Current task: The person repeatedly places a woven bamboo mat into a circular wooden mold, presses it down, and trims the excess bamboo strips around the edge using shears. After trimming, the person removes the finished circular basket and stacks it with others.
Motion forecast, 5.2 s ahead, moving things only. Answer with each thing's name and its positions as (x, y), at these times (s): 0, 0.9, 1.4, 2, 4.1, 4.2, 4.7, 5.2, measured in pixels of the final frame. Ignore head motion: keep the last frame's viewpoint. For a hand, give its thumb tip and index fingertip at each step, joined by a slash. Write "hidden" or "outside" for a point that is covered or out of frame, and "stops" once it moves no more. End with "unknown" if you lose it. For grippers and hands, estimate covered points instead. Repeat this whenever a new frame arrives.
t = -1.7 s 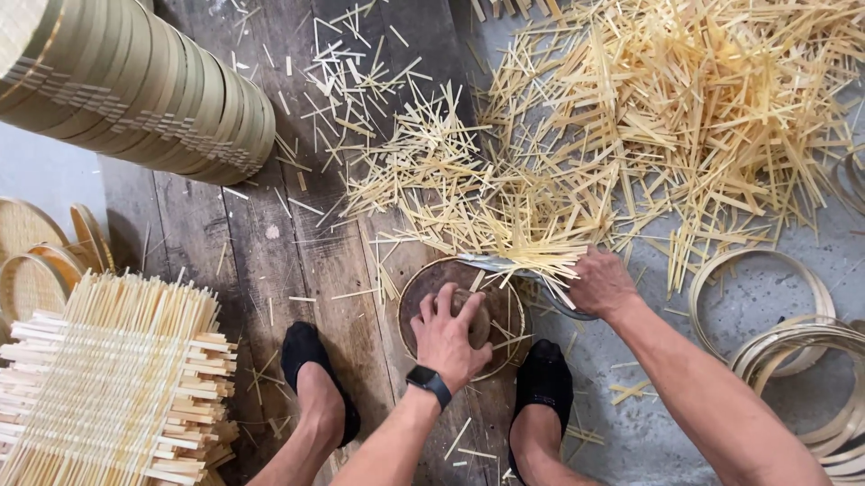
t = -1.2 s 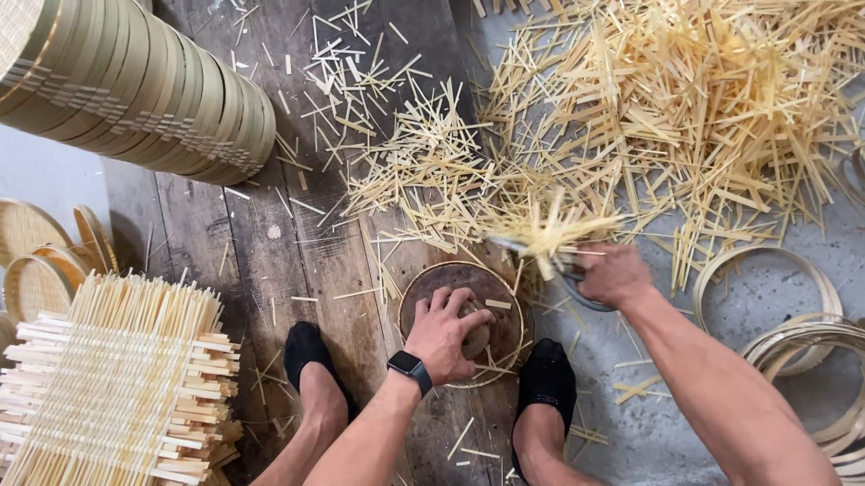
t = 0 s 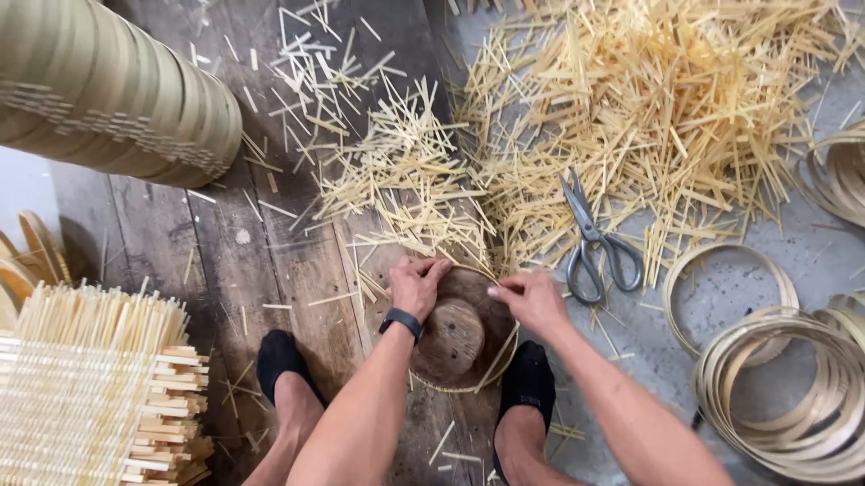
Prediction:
round wooden mold: (457, 328) (450, 308) (441, 309) (473, 330) hidden (533, 296) (471, 311) (448, 279)
round woven bamboo basket: (457, 328) (450, 311) (442, 313) (448, 310) outside outside outside outside
left hand: (444, 263)/(435, 260) (415, 346)/(425, 341) (415, 354)/(418, 352) (431, 315)/(427, 291) outside outside outside outside
right hand: (494, 296)/(505, 285) (504, 335)/(498, 333) (502, 328)/(508, 312) (483, 350)/(500, 301) unknown

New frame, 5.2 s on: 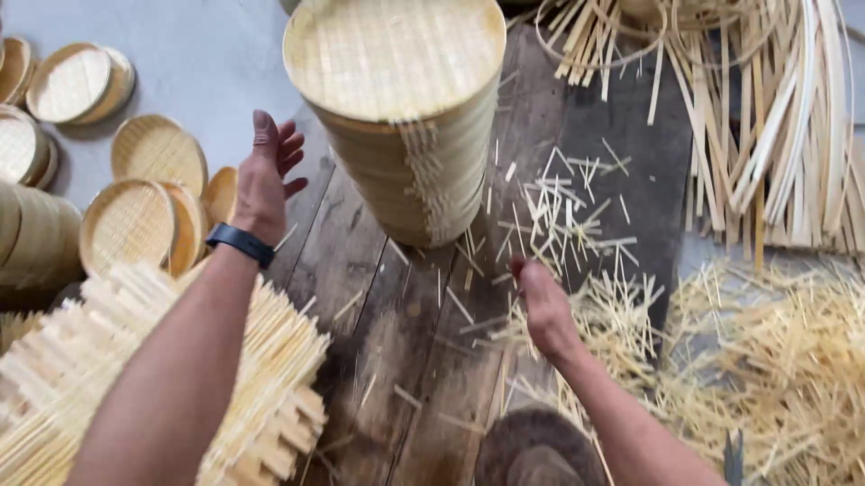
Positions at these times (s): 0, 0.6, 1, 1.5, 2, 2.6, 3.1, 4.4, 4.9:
round wooden mold: (538, 452) (538, 452) (538, 452) (538, 452) (538, 452) (538, 452) (551, 450) (548, 423) hidden
round woven bamboo basket: (395, 51) (422, 69) (436, 82) (424, 63) (395, 84) (355, 113) stops
tall stack of bamboo baskets: (408, 149) (430, 167) (438, 177) (432, 150) (413, 179) (385, 182) stops
woven bamboo mat: (155, 385) (155, 385) (155, 385) (155, 385) (155, 385) (155, 385) (155, 385) (180, 404) (564, 467)
left hand: (260, 120)/(291, 125) (315, 126)/(346, 111) (321, 130)/(352, 113) (317, 140)/(346, 135) (317, 171)/(344, 172) (302, 181)/(326, 182) (468, 411)/(443, 398) (292, 411)/(283, 406) outside
right hand: (528, 273)/(517, 264) (508, 164)/(486, 152) (500, 179)/(493, 166) (506, 185)/(488, 179) (473, 208)/(458, 201) (490, 270)/(493, 251) outside/(590, 431) outside/(643, 475) outside/(634, 482)

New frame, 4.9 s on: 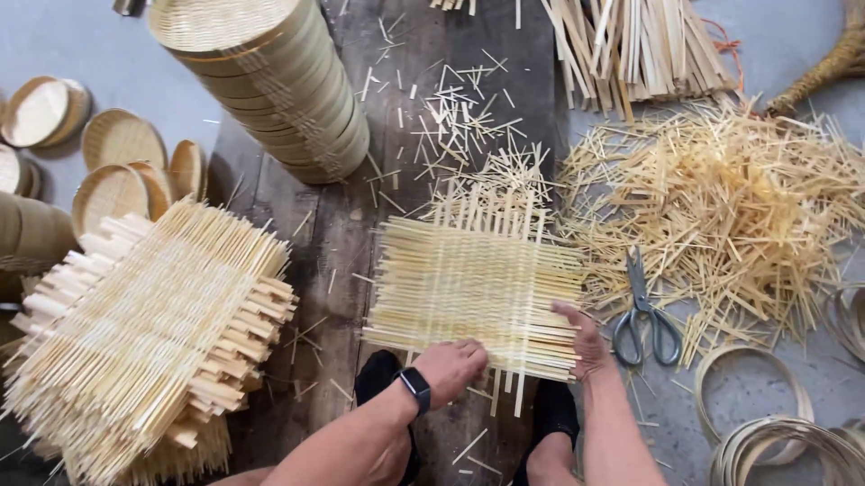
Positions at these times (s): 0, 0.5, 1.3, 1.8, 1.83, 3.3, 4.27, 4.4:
thin bamboo hoops: (753, 398) (753, 398) (802, 399) (768, 342) (773, 344) (746, 416) stops
bamboo rim hoop: hidden hidden hidden hidden hidden (818, 465) (604, 204) (541, 277)
left hand: (481, 379)/(477, 364) (458, 371)/(485, 319) (473, 381)/(502, 326) (475, 381)/(503, 325) (475, 381)/(503, 325) (483, 374)/(512, 318) (517, 326)/(511, 316) (437, 266)/(457, 289)
right hand: (560, 307)/(540, 302) (547, 315)/(534, 316) (734, 396)/(737, 396) (723, 371)/(726, 370) (734, 372)/(731, 371) (745, 435)/(759, 424) (548, 274)/(553, 254) (593, 268)/(600, 248)

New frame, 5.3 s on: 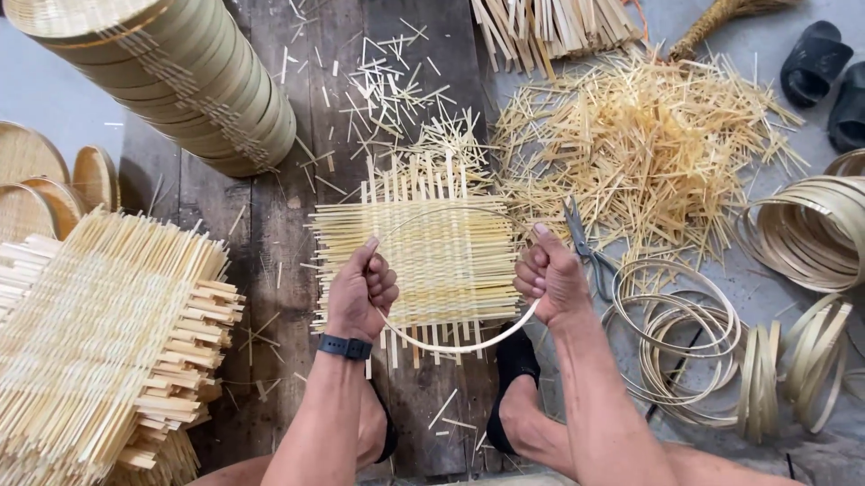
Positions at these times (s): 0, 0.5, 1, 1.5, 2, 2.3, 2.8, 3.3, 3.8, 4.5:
woven bamboo mat: (419, 263) (419, 263) (419, 263) (419, 263) (419, 263) (419, 263) (414, 247) (409, 248) (414, 252) (418, 265)
bamboo rim hoop: (453, 279) (442, 275) (415, 272) (415, 268) (420, 269) (416, 267) (420, 263) (413, 262) (416, 265) (418, 277)
left hand: (373, 241)/(373, 270) (360, 241)/(370, 262) (354, 270)/(348, 263) (359, 270)/(351, 267) (365, 272)/(358, 269) (362, 270)/(354, 268) (403, 213)/(404, 207) (403, 210)/(405, 206) (403, 204)/(401, 218) (382, 220)/(376, 249)
right hand: (543, 227)/(547, 262) (527, 230)/(505, 245) (469, 259)/(471, 244) (467, 254)/(472, 244) (472, 254)/(478, 245) (474, 255)/(477, 248) (391, 323)/(386, 289) (409, 222)/(402, 212) (419, 206)/(420, 211) (444, 217)/(442, 219)

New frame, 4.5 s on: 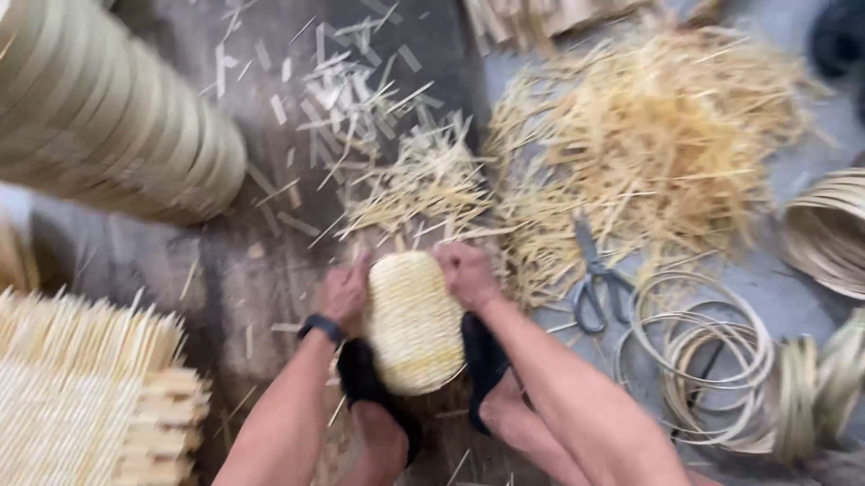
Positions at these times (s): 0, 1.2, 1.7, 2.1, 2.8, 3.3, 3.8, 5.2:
metal shears: (595, 275) (595, 275) (595, 275) (595, 275) (595, 275) (583, 281) (517, 329) (537, 288)
round wooden mold: hidden hidden hidden (402, 235) (419, 304) (444, 321) (439, 313) (473, 318)
woven bamboo mat: (414, 319) (386, 318) (385, 316) (444, 223) (414, 314) (442, 318) (429, 313) (463, 314)
thin bamboo hoops: (696, 340) (671, 366) (688, 353) (718, 298) stops
bamboo rim hoop: (414, 324) (388, 320) (387, 319) hidden hidden hidden hidden hidden
left hand: (364, 255)/(360, 285) (352, 252)/(342, 262) (373, 267)/(355, 264) (440, 298)/(413, 282) (456, 323)/(404, 281) (462, 360)/(463, 305) (466, 340)/(427, 283) (475, 350)/(489, 284)
right hand: (439, 256)/(436, 255) (714, 299)/(718, 296) (789, 316)/(790, 326) (616, 402)/(616, 387) (595, 311)/(620, 289) (578, 311)/(592, 291) (503, 335)/(511, 344) (539, 301)/(556, 284)

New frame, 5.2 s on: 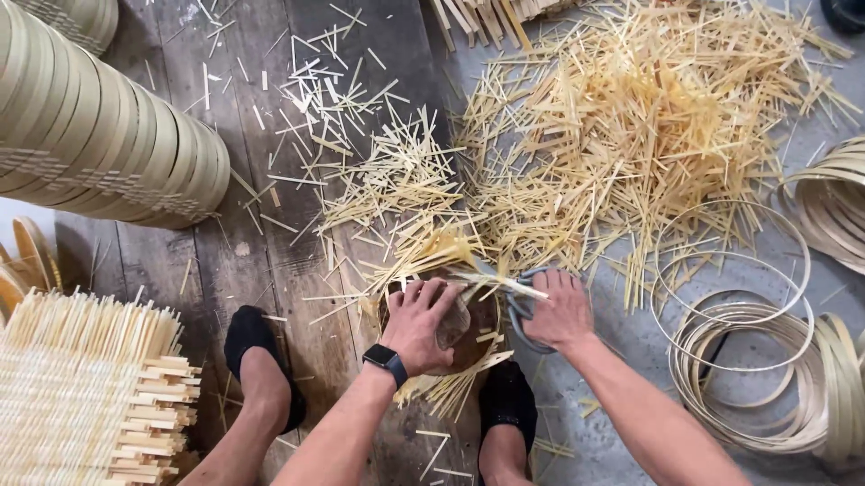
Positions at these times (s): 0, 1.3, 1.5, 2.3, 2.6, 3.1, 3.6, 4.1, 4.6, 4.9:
metal shears: (511, 290) (514, 276) (525, 288) (515, 283) (506, 282) (503, 281) (510, 284) (494, 281) (513, 276) (495, 285)
round wooden mold: (443, 321) (447, 313) (441, 312) (437, 317) (436, 320) (431, 321) (433, 323) (431, 327) (426, 323) (431, 330)
left hand: (447, 354)/(459, 287) (470, 339)/(439, 279) (456, 350)/(442, 281) (445, 358)/(457, 299) (435, 364)/(462, 307) (456, 354)/(450, 289) (452, 363)/(451, 296) (447, 362)/(438, 291) (457, 357)/(435, 289) (442, 371)/(456, 307)
right hand: (523, 302)/(542, 284) (537, 287)/(548, 271) (545, 284)/(558, 279) (556, 292)/(554, 280) (534, 292)/(544, 285) (542, 289)/(540, 276) (541, 289)/(537, 274) (547, 292)/(538, 271) (547, 287)/(551, 283) (533, 295)/(538, 281)

